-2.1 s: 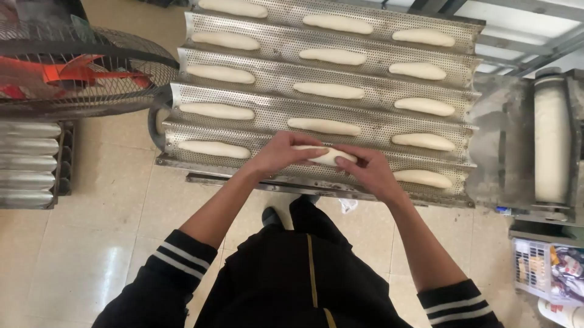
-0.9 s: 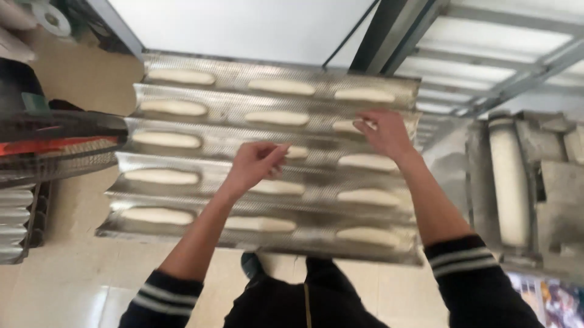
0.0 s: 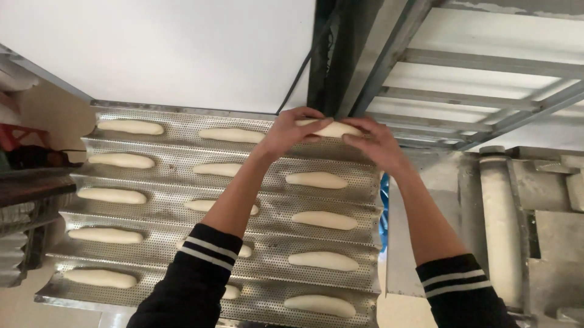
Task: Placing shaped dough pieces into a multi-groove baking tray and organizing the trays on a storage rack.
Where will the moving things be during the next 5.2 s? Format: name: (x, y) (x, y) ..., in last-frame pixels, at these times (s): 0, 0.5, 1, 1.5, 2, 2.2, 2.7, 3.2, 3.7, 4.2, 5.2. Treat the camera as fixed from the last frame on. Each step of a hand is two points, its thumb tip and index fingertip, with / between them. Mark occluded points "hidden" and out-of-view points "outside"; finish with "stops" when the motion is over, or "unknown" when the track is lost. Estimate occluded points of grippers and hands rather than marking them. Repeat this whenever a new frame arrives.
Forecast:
shaped dough piece: (332, 129) (337, 143) stops
shaped dough piece: (317, 179) (317, 179) (301, 178) (327, 170) (335, 179) (333, 180) stops
shaped dough piece: (325, 220) (325, 220) (325, 220) (325, 220) (325, 220) (325, 220) (302, 220) (327, 213) (332, 218) stops
shaped dough piece: (323, 261) (323, 261) (323, 261) (323, 261) (323, 261) (323, 261) (323, 261) (323, 261) (323, 261) (301, 257) (325, 264)
left hand: (330, 121)/(325, 114) (311, 138)/(302, 132) (302, 156)/(305, 163) (328, 170)/(323, 154) (311, 177)/(307, 168) (305, 178)/(295, 169) (302, 203)/(301, 203) (326, 215)/(321, 202) (305, 218)/(299, 209) (300, 239)/(294, 230) (307, 266)/(306, 252)
right hand: (342, 137)/(341, 121) (362, 147)/(361, 136) (292, 188)/(297, 180) (337, 180)/(337, 161) (362, 181)/(359, 173) (364, 183)/(364, 176) (299, 229)/(300, 218) (337, 225)/(340, 204) (359, 223)/(360, 212) (307, 267)/(302, 252) (353, 267)/(353, 253)

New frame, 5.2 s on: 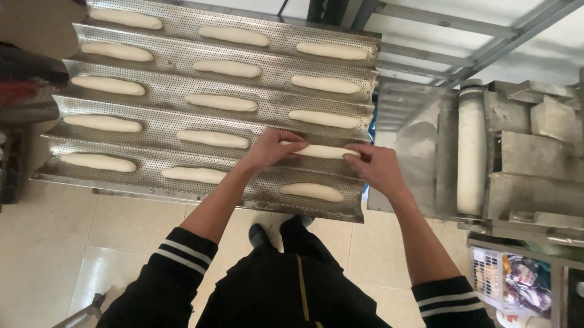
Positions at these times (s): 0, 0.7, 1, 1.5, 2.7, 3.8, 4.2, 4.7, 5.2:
shaped dough piece: (311, 191) (289, 190) (321, 193) (323, 189) hidden hidden hidden hidden hidden
perforated five-groove baking tray: hidden hidden hidden hidden hidden outside outside outside (125, 300)
left hand: (307, 144)/(304, 140) (290, 175)/(287, 175) (315, 191)/(312, 185) (307, 187)/(306, 177) outside outside outside outside outside
right hand: (346, 156)/(346, 147) (292, 198)/(294, 188) (328, 204)/(323, 185) (341, 195)/(343, 181) (117, 301)/(112, 295) outside outside outside (323, 236)/(332, 238)

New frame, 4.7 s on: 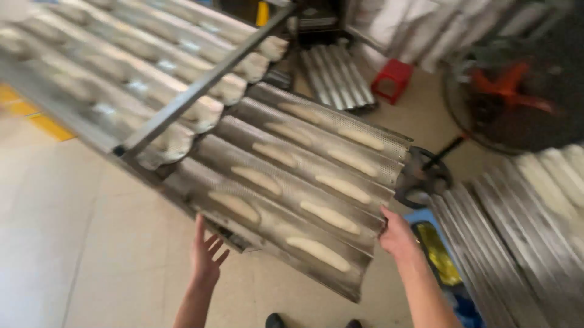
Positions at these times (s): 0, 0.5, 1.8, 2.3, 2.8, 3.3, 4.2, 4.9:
perforated five-groove baking tray: (283, 178) (544, 262) outside stops
shaped dough piece: hidden (534, 127) (534, 127) outside outside outside outside outside
left hand: (200, 219)/(203, 220) (420, 218)/(402, 225) outside outside outside outside outside outside
right hand: (378, 205)/(373, 206) outside outside outside outside outside outside outside

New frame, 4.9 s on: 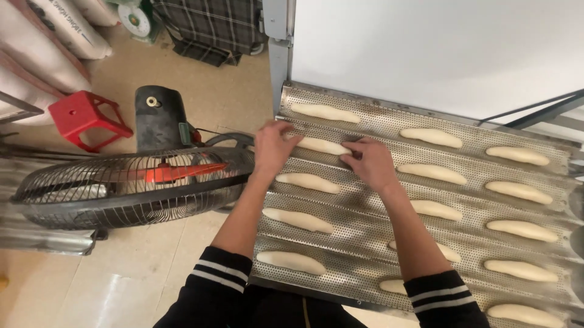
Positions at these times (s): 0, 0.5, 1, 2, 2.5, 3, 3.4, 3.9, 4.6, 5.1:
shaped dough piece: (308, 182) (289, 181) (307, 175) (308, 183) stops
shaped dough piece: (298, 220) (298, 220) (298, 220) (277, 220) (298, 225) (302, 223) (299, 222) stops
shaped dough piece: (291, 262) (291, 262) (291, 262) (291, 262) (291, 262) (291, 262) (291, 262) (268, 261) (289, 275) (287, 278)
left hand: (300, 137)/(294, 127) (292, 165)/(292, 165) (312, 176)/(309, 164) (280, 191)/(282, 187) (299, 233)/(300, 222) (284, 225)/(287, 212) (274, 225)/(273, 210) (269, 252)/(272, 251) (278, 264)/(282, 245) (259, 259)/(248, 244)
right hand: (342, 156)/(341, 145) (285, 187)/(288, 181) (311, 188)/(316, 174) (271, 227)/(271, 212) (302, 233)/(303, 217) (318, 231)/(317, 218) (328, 234)/(327, 220) (264, 267)/(268, 251) (310, 281)/(313, 258) (328, 282)/(327, 266)

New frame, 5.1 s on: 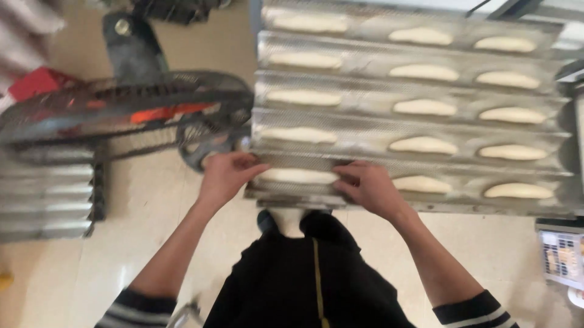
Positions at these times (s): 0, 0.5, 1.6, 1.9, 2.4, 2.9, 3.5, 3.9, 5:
shaped dough piece: (421, 36) (404, 31) (434, 33) (428, 35) (421, 37) stops
shaped dough piece: (423, 73) (423, 73) (423, 73) (423, 73) (418, 67) (443, 51) (427, 68) stops
left hand: (268, 168)/(254, 162) (403, 21)/(392, 29) (431, 24)/(417, 22) (408, 30)/(391, 25) (442, 37)/(433, 61) (449, 33)/(433, 37) (409, 58)/(396, 61) (449, 72)/(437, 97) (420, 97)/(398, 97)
right hand: (337, 185)/(334, 172) (406, 39)/(397, 26) (449, 37)/(448, 32) (455, 36)/(452, 27) (417, 70)/(410, 63) (457, 56)/(445, 47) (446, 83)/(439, 74) (425, 107)/(418, 97) (435, 130)/(425, 121)

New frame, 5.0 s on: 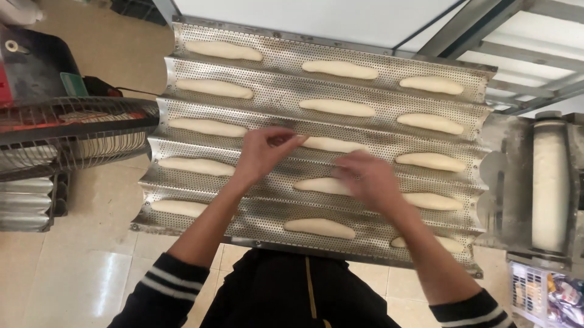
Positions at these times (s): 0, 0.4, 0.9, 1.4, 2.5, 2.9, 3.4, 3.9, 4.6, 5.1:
shaped dough piece: (323, 186) (331, 187) (331, 176) (327, 182) stops
shaped dough piece: (319, 228) (319, 228) (319, 228) (319, 228) (327, 214) (315, 219) (313, 231) stops
shaped dough piece: (432, 85) (432, 85) (432, 85) (432, 85) (432, 85) (432, 85) (432, 85) (414, 84) (454, 82) (453, 84)
left hand: (308, 142)/(297, 136) (333, 169)/(335, 187) (328, 178)/(330, 169) (296, 187)/(284, 175) (321, 224)/(321, 212) (293, 228)/(289, 216) (294, 209)/(288, 197) (426, 54)/(414, 62) (444, 72)/(432, 67) (439, 73)/(415, 69)
right hand: (337, 173)/(331, 161) (314, 197)/(313, 179) (340, 192)/(342, 167) (357, 196)/(356, 183) (335, 234)/(333, 209) (336, 236)/(337, 222) (392, 192)/(389, 177) (415, 91)/(411, 77) (477, 86)/(473, 76) (454, 107)/(448, 100)

